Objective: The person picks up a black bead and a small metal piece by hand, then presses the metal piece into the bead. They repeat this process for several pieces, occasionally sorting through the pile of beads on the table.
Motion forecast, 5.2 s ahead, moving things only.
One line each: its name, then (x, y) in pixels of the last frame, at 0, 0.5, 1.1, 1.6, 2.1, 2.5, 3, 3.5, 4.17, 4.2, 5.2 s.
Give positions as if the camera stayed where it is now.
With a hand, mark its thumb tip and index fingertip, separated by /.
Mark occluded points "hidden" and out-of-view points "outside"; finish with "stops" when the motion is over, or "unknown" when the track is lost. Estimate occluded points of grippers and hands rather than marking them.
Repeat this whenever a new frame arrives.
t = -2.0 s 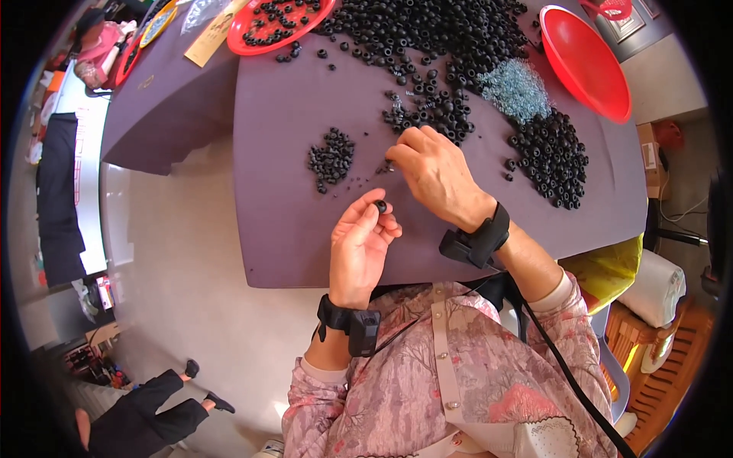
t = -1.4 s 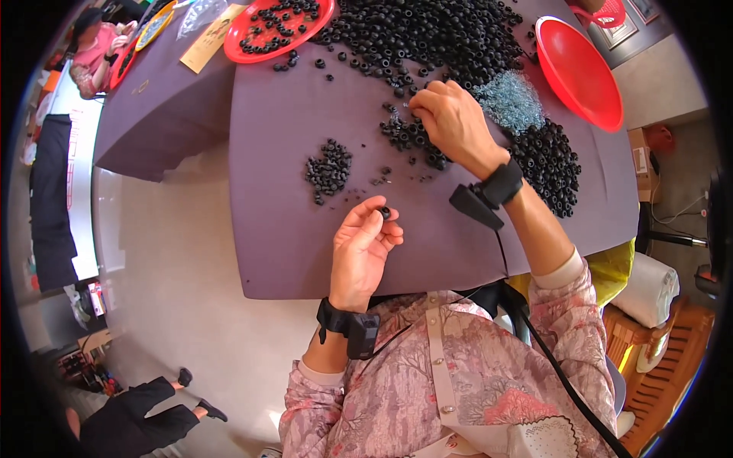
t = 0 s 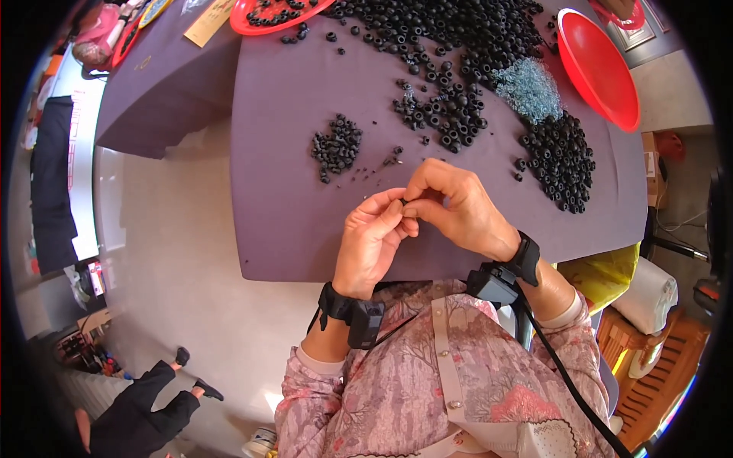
black hollow bead: (404, 203) (391, 193) (412, 195) (422, 200) (430, 200) (432, 200) (434, 220) (516, 169) hidden hidden hidden
small black plunger insert: (399, 150) (393, 155) (426, 194) (432, 204) (440, 201) (440, 203) hidden hidden hidden hidden hidden
left hand: (392, 203)/(404, 191) (379, 195)/(386, 181) (398, 197)/(407, 183) (407, 202)/(416, 187) (415, 202)/(422, 185) (416, 199)/(427, 185) (425, 214)/(417, 188) (453, 203)/(455, 187) (382, 199)/(385, 181) (381, 200)/(384, 184) (460, 226)/(470, 217)
right hand: (413, 204)/(418, 196) (416, 157)/(400, 143) (432, 202)/(428, 190) (438, 210)/(434, 199) (450, 205)/(446, 196) (450, 204)/(446, 198) (449, 225)/(432, 215) (524, 182)/(520, 162) (437, 175)/(425, 155) (424, 176)/(414, 157) (579, 284)/(578, 277)

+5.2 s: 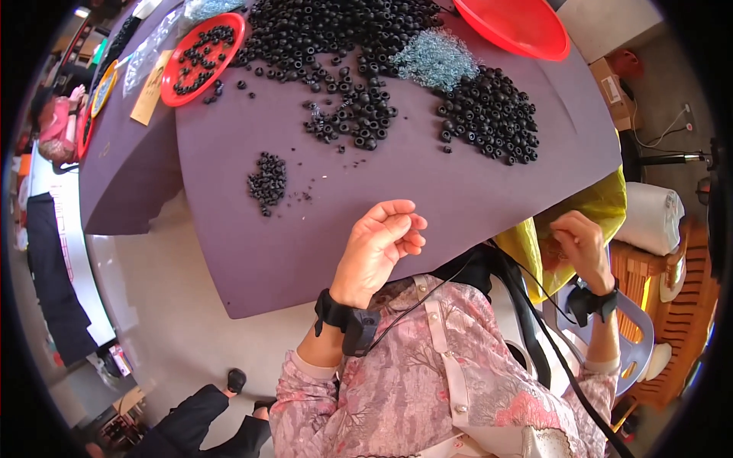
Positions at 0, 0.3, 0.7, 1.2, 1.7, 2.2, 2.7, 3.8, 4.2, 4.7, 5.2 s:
black hollow bead: hidden hidden hidden hidden hidden hidden (361, 139) (337, 188) (338, 190) (339, 190) (348, 195)
left hand: (401, 217)/(410, 206) (399, 211)/(407, 201) (341, 204)/(347, 192) (325, 195)/(330, 177) (329, 200)/(335, 185) (331, 197)/(334, 184) (349, 183)/(357, 166) (329, 194)/(334, 175) (327, 196)/(332, 178) (331, 194)/(336, 176) (336, 199)/(339, 181)
right hand: (561, 236)/(558, 229) (546, 215)/(541, 209) (401, 164)/(396, 161) (347, 105)/(344, 100) (334, 102)/(325, 102) (393, 65)/(381, 60) (380, 135)/(363, 122) (364, 94)/(360, 96) (360, 100)/(360, 93) (353, 104)/(350, 98) (371, 172)/(363, 166)

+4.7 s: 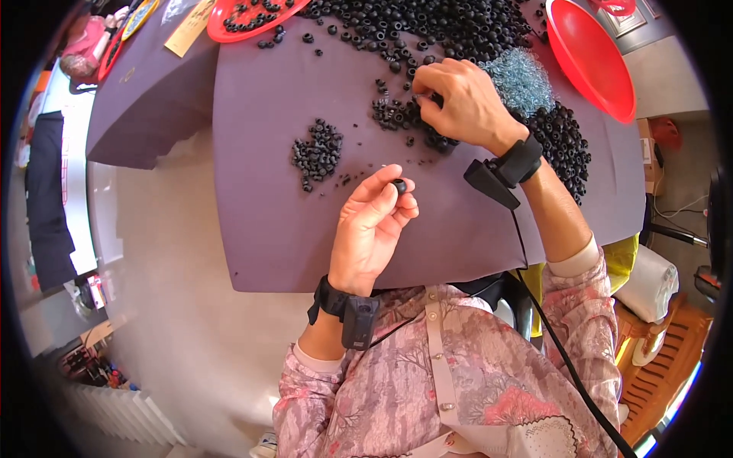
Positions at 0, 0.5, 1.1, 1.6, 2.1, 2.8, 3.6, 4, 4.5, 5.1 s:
black hollow bead: (399, 187) (406, 194) (419, 229) (384, 210) (386, 200) (410, 204) (425, 207) (430, 209) (435, 215) (445, 221)
small black plunger insert: (410, 141) (410, 141) (410, 141) (410, 141) (406, 156) (433, 203) (454, 205) (449, 210) (453, 216) (457, 223)
small metal spring: hidden (426, 174) (423, 231) (386, 210) (388, 200) (413, 204) (428, 209) (433, 209) hidden hidden
left hand: (388, 188)/(398, 170) (392, 195)/(400, 176) (406, 225)/(413, 212) (372, 213)/(377, 194) (376, 206)/(380, 186) (400, 208)/(403, 188) (410, 211)/(419, 193) (414, 212)/(423, 192) (420, 215)/(429, 199) (429, 222)/(436, 208)
right hand: (430, 97)/(429, 90) (439, 178)/(433, 170) (427, 232)/(427, 224) (426, 153)/(424, 148) (419, 163)/(412, 153) (440, 205)/(428, 196) (459, 209)/(458, 199) (460, 214)/(460, 208) (458, 220)/(455, 216) (463, 230)/(464, 217)

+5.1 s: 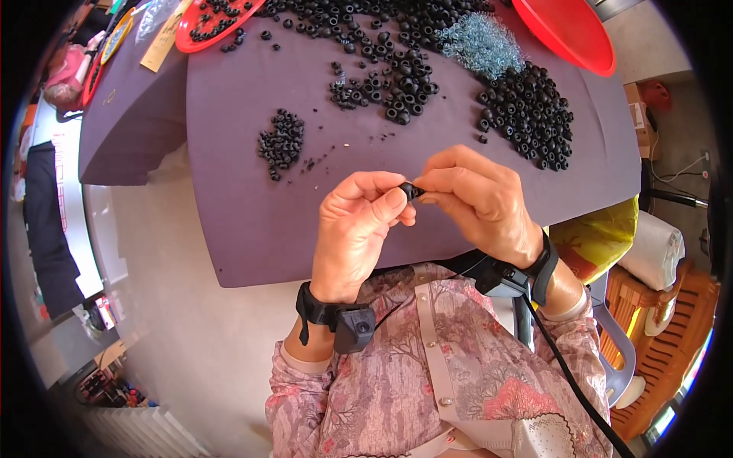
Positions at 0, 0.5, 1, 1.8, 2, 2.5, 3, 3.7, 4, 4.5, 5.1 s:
black hollow bead: (408, 191) (409, 197) (420, 213) (480, 99) hidden hidden hidden hidden hidden hidden hidden
black hollow bead: hidden hidden hidden hidden hidden hidden hidden hidden (371, 27) (350, 175) (339, 179)
left hand: (391, 194)/(397, 178) (398, 198)/(399, 177) (418, 214)/(409, 192) (349, 169)/(352, 156) (343, 170)/(346, 157) (344, 177)/(347, 164) (344, 177)/(349, 164) (343, 180)/(349, 169) (345, 178)/(351, 165) (341, 180)/(345, 165) (328, 181)/(335, 163)
right hand: (430, 199)/(427, 184) (435, 200)/(427, 182) (431, 232)/(421, 220) (487, 110)/(478, 87) (402, 110)/(396, 99) (361, 120)/(357, 112) (367, 60)/(360, 58) (365, 34)/(363, 31) (368, 35)/(365, 27) (364, 174)/(353, 158) (361, 95)/(356, 89)

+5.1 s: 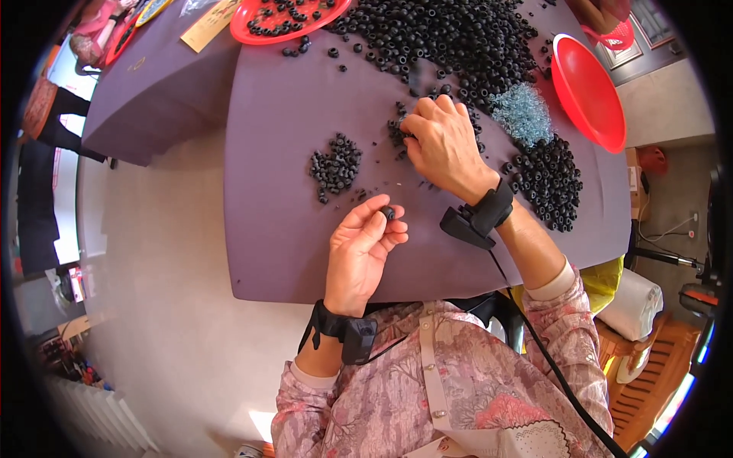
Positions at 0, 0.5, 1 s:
small metal spring: hidden (409, 144) (428, 217)
right hand: (416, 138)/(412, 132) (428, 149)/(422, 146) (428, 222)/(425, 211)

